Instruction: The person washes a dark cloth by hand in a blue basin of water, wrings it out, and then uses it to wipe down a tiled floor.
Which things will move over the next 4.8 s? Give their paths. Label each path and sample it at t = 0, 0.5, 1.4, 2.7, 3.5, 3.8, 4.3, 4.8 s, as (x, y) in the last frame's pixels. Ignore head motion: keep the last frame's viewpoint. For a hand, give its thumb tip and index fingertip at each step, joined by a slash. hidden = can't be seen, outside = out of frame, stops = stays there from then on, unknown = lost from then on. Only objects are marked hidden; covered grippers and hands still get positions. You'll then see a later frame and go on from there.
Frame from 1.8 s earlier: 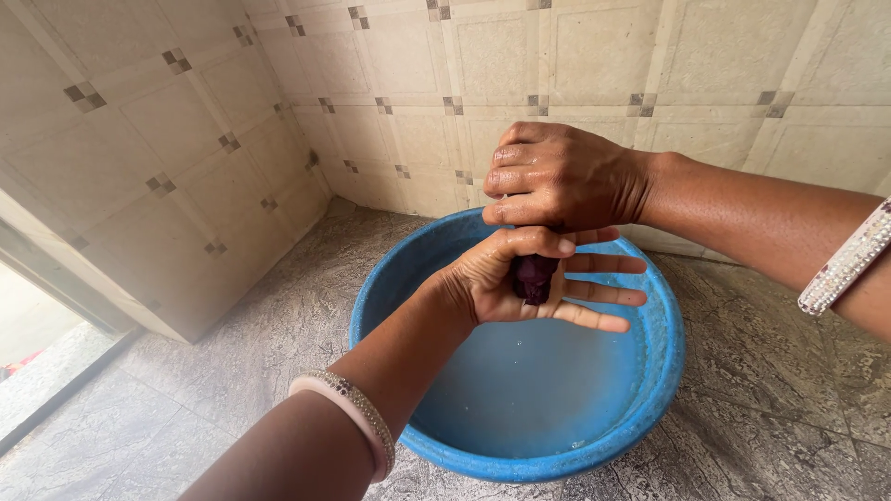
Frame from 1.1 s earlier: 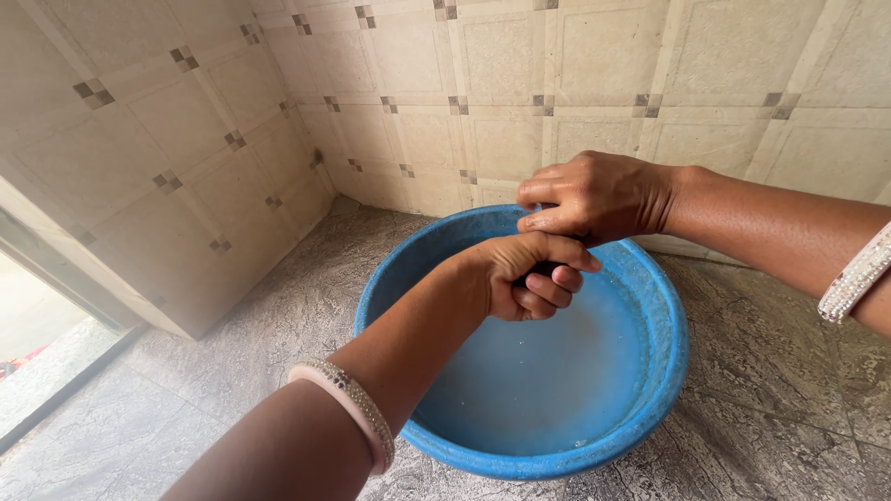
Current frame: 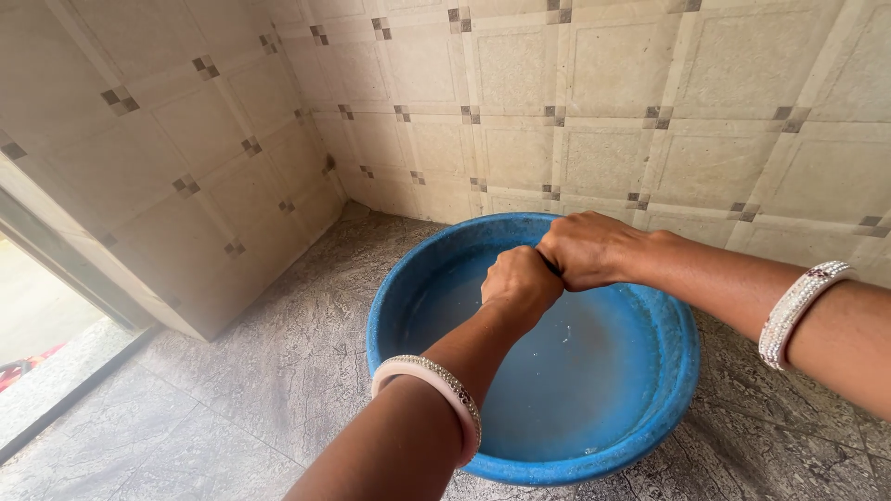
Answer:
dark maroon cloth: (551, 264) (542, 259) (532, 263) (515, 255) (545, 232) (515, 216) (543, 194) (549, 183)
left hand: (549, 284)/(544, 285) (529, 282)/(531, 286) (528, 287)/(522, 259) (460, 249)/(477, 225) (474, 213)/(487, 211) (465, 183)/(490, 211) (503, 195)/(501, 182) (481, 177)/(473, 185)
right hand: (568, 275)/(575, 278) (571, 272)/(577, 278) (549, 305)/(536, 265) (527, 224)/(526, 211) (575, 175)/(566, 158) (516, 244)/(509, 205) (549, 142)/(535, 160) (574, 108)/(547, 118)

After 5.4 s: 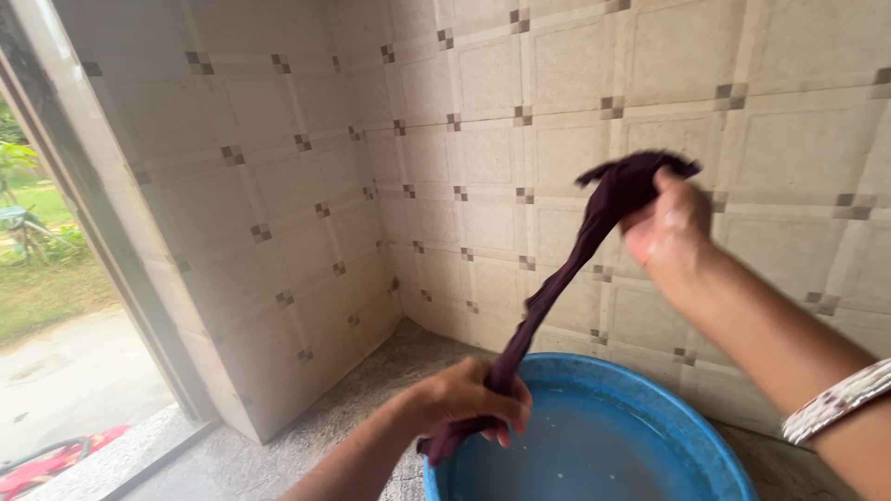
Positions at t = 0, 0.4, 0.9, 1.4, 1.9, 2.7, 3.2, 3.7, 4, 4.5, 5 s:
dark maroon cloth: (568, 270) (613, 329) (602, 271) (640, 283) (590, 253) (284, 248) (199, 316) (223, 350) outside outside outside
left hand: (526, 411)/(521, 405) (511, 359)/(542, 353) (599, 245)/(594, 236) (636, 220)/(633, 236) (554, 261)/(519, 227) (15, 151)/(24, 157) outside outside (69, 431)/(88, 420) outside outside
right hand: (666, 172)/(642, 165) (660, 216)/(647, 217) (623, 256)/(616, 247) (653, 241)/(660, 205) (641, 146)/(616, 160) (412, 113)/(423, 141) (344, 182)/(353, 198) (367, 152)/(382, 181) (376, 338)/(404, 353) (383, 291)/(419, 325) (395, 427)/(420, 411)

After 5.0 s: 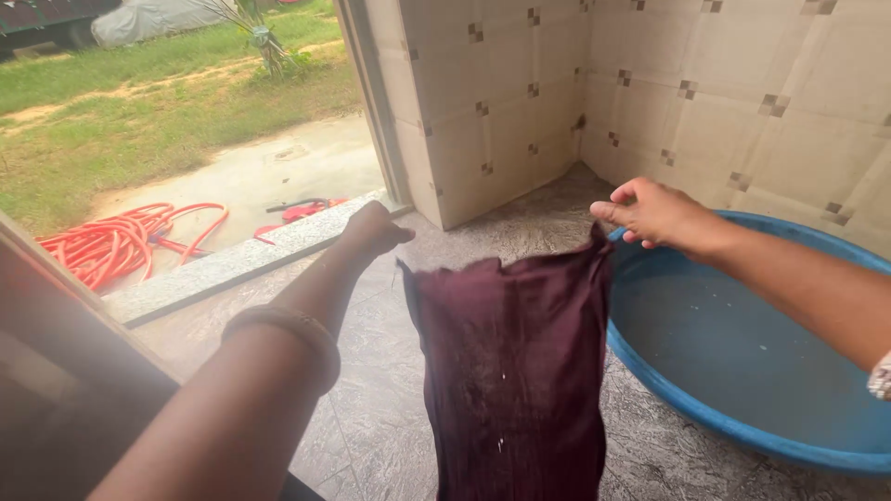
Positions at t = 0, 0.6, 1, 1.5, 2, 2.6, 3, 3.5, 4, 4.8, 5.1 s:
dark maroon cloth: (512, 376) (519, 411) (529, 448) (515, 455) (517, 452) (510, 444) (508, 443) (532, 473) (536, 459) (508, 335) (507, 331)
left hand: (415, 235)/(398, 235) (474, 413)/(464, 407) (465, 421)/(447, 435) (430, 402)/(423, 408) (432, 447)/(419, 463) (414, 462)/(406, 467) (412, 459)/(415, 472) outside (526, 483)/(511, 435) (503, 310)/(491, 286) (498, 321)/(485, 295)
right hand: (598, 207)/(616, 209) (545, 395)/(553, 382) (584, 408)/(597, 402) (604, 393)/(612, 398) (615, 455)/(620, 449) (591, 449)/(600, 439) (578, 436)/(601, 419) (643, 481)/(676, 475) (546, 480)/(547, 431) (512, 307)/(522, 283) (510, 318)/(521, 294)

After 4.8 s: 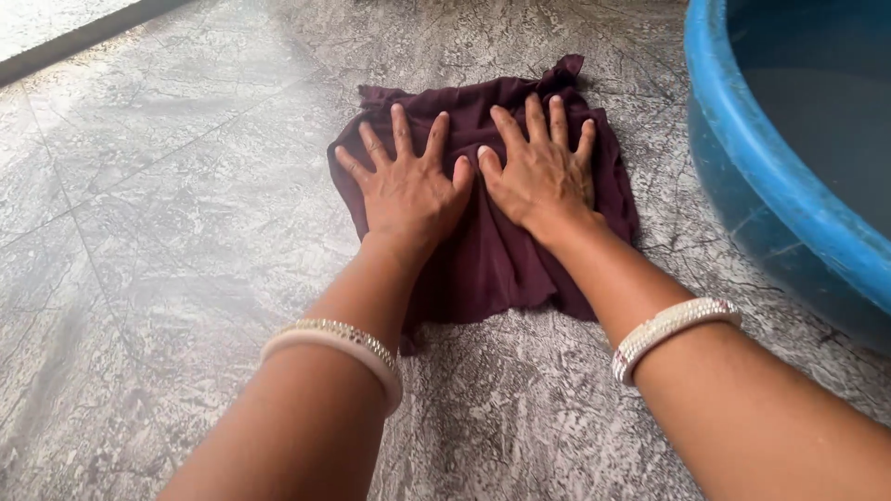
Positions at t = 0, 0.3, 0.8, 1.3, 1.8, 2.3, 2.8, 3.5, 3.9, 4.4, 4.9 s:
dark maroon cloth: (476, 209) (475, 203) (475, 439) (462, 378) (424, 202) (421, 238) (429, 451) (381, 219) (367, 193) (384, 410) (376, 322)
left hand: (467, 162)/(439, 112) (458, 185)/(429, 132) (457, 462)/(406, 380) (434, 347)/(405, 276) (404, 174)/(375, 126) (411, 247)/(380, 194) (415, 463)/(376, 382) (355, 199)/(310, 157) (345, 184)/(305, 143) (370, 421)/(320, 356) (349, 295)/(309, 243)
right hand: (483, 154)/(500, 104) (480, 177)/(499, 126) (473, 469)/(464, 391) (445, 338)/(445, 268) (418, 168)/(420, 122) (433, 260)/(437, 206) (442, 498)/(430, 406) (377, 190)/(378, 144) (369, 183)/(371, 126) (394, 452)/(381, 370) (374, 306)/(357, 245)

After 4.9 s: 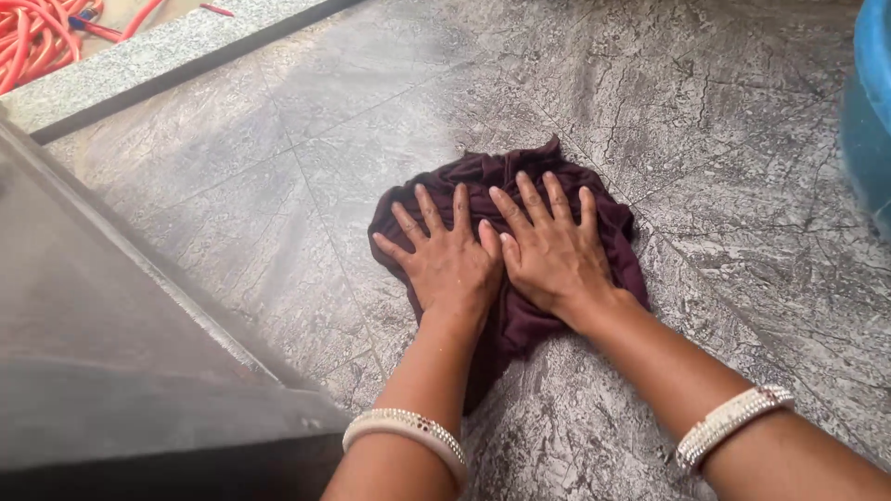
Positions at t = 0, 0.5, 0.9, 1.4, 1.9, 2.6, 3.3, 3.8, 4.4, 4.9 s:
dark maroon cloth: (504, 253) (488, 128) (494, 166) (495, 301) (452, 216) (449, 165) (423, 221) (393, 151) (319, 257) (321, 254)
left hand: (487, 228)/(459, 184) (471, 116)/(440, 91) (479, 171)/(449, 137) (485, 312)/(450, 259) (428, 190)/(396, 160) (422, 150)/(393, 119) (391, 206)/(370, 168) (358, 128)/(342, 97) (298, 281)/(275, 238) (288, 259)/(265, 214)
right hand: (506, 239)/(498, 189) (492, 123)/(492, 86) (495, 176)/(504, 127) (504, 326)/(504, 263) (453, 212)/(444, 164) (440, 160)/(439, 118) (407, 215)/(401, 173) (365, 134)/(377, 96) (315, 300)/(321, 244) (294, 257)/(295, 208)

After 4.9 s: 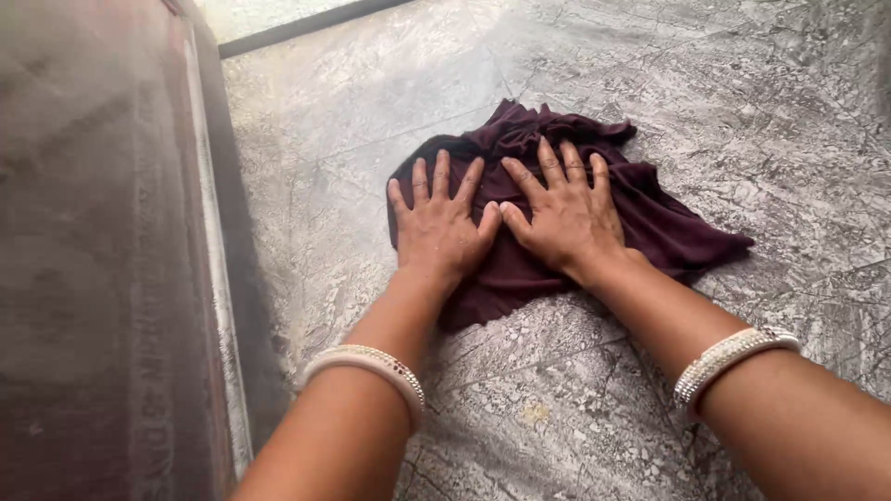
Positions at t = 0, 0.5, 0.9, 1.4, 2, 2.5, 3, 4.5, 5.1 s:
dark maroon cloth: (529, 209) (484, 114) (475, 91) (458, 207) (427, 221) (383, 125) (375, 115) (376, 155) (376, 148)
left hand: (498, 207)/(477, 154) (462, 99)/(436, 63) (450, 85)/(421, 51) (431, 224)/(390, 186) (394, 208)/(347, 190) (349, 109)/(308, 93) (347, 120)/(309, 102) (335, 125)/(292, 119) (357, 171)/(320, 144)
right hand: (501, 206)/(507, 153) (470, 103)/(481, 62) (460, 91)/(474, 50) (446, 250)/(446, 199) (424, 230)/(409, 186) (375, 123)/(372, 87) (370, 132)/(372, 95) (364, 139)/(376, 131) (380, 182)/(383, 138)

